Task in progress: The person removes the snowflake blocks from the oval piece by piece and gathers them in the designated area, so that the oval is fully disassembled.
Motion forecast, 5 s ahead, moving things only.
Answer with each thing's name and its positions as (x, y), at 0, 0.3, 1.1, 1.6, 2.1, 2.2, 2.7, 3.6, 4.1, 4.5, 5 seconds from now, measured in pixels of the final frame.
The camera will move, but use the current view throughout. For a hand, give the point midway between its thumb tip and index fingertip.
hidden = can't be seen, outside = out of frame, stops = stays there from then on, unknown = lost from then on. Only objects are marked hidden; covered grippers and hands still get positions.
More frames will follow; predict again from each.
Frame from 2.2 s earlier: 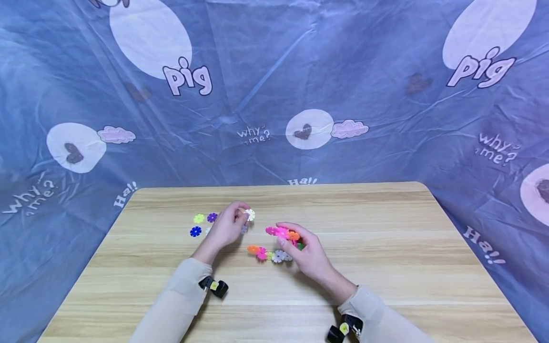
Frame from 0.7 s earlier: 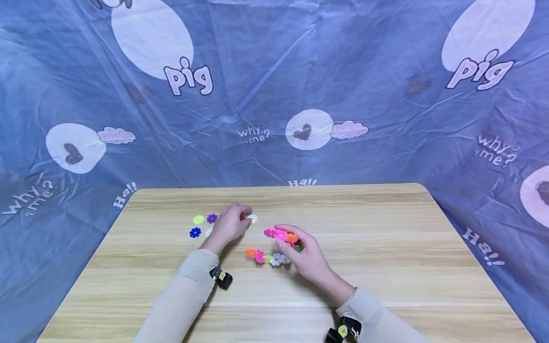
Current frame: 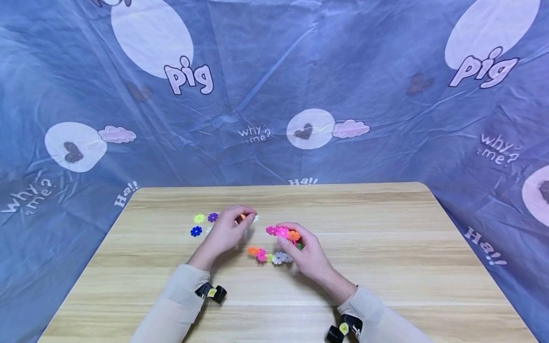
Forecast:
pink snowflake block: (271, 230) (271, 230) (269, 226) (269, 227) (268, 227) (268, 227) (266, 228) (258, 222) (253, 217) (252, 217) (256, 224)
left hand: (259, 217) (269, 228) (270, 230) (274, 230) (277, 229) (277, 230) (276, 231) (263, 223) (255, 217) (256, 218) (260, 224)

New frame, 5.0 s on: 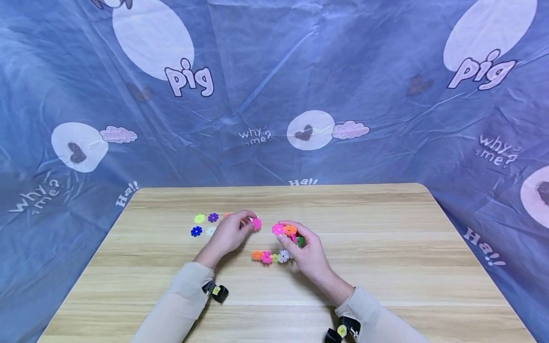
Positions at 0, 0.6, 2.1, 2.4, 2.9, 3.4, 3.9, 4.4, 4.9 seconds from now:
pink snowflake block: (278, 230) (279, 231) (276, 228) (275, 229) (274, 233) (268, 230) (266, 227) stops
orange snowflake block: (290, 231) (291, 232) (288, 229) (287, 230) (285, 233) (280, 230) (277, 226) stops
pink snowflake block: (294, 239) (295, 241) (291, 238) (291, 239) (290, 241) (285, 237) (284, 232) stops
left hand: (260, 224) (261, 229) (266, 223) (271, 228) (275, 232) (269, 227) (274, 227) (273, 231) (272, 232)

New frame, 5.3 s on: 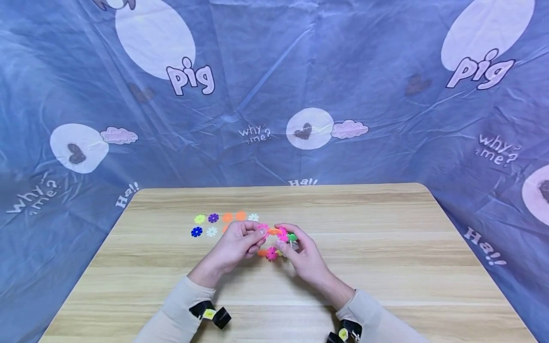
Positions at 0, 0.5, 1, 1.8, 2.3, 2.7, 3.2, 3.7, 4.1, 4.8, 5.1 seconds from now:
pink snowflake block: (262, 230) (261, 230) (254, 232) (245, 232) (236, 233) (228, 235) (220, 237) (215, 239) (213, 242) (214, 242) hidden
left hand: (271, 237) (267, 233) (257, 233) (247, 233) (238, 234) (229, 237) (222, 239) (216, 241) (215, 244) (215, 243) (224, 235)

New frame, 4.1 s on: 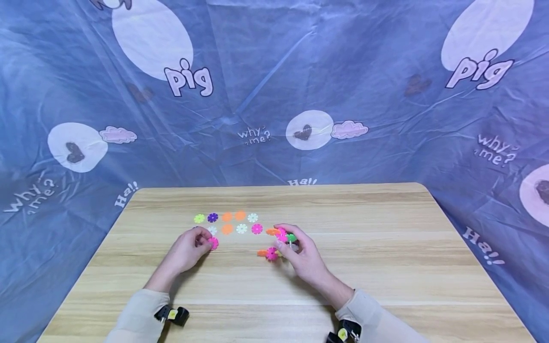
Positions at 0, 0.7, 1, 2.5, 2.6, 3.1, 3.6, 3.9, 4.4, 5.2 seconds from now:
left hand: (214, 245) (214, 244) (224, 235) (262, 232) (263, 233) (268, 235) (262, 232) (264, 233) (272, 232) (271, 230)

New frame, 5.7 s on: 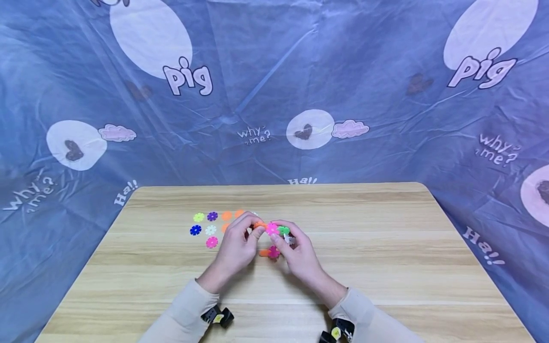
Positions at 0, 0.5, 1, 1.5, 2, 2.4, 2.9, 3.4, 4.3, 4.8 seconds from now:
orange snowflake block: (260, 226) (258, 224) (255, 226) (243, 224) (231, 220) (228, 226) (226, 231) (227, 236) (228, 242) (230, 242)
left hand: (270, 229) (264, 226) (259, 225) (246, 224) (232, 221) (230, 227) (229, 231) (229, 235) (231, 241) (239, 233)

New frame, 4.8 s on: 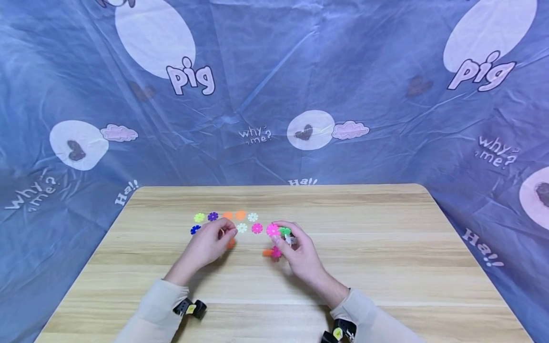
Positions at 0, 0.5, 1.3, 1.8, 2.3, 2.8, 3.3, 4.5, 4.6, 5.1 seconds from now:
pink snowflake block: (273, 230) (271, 229) (267, 231) (260, 229) (260, 229) (260, 230) (258, 231) (248, 230) (248, 230) (246, 234)
left hand: (239, 234) (253, 230) (263, 239) (260, 236) (267, 233) (268, 237) (264, 233) (248, 231) (249, 231) (250, 236)

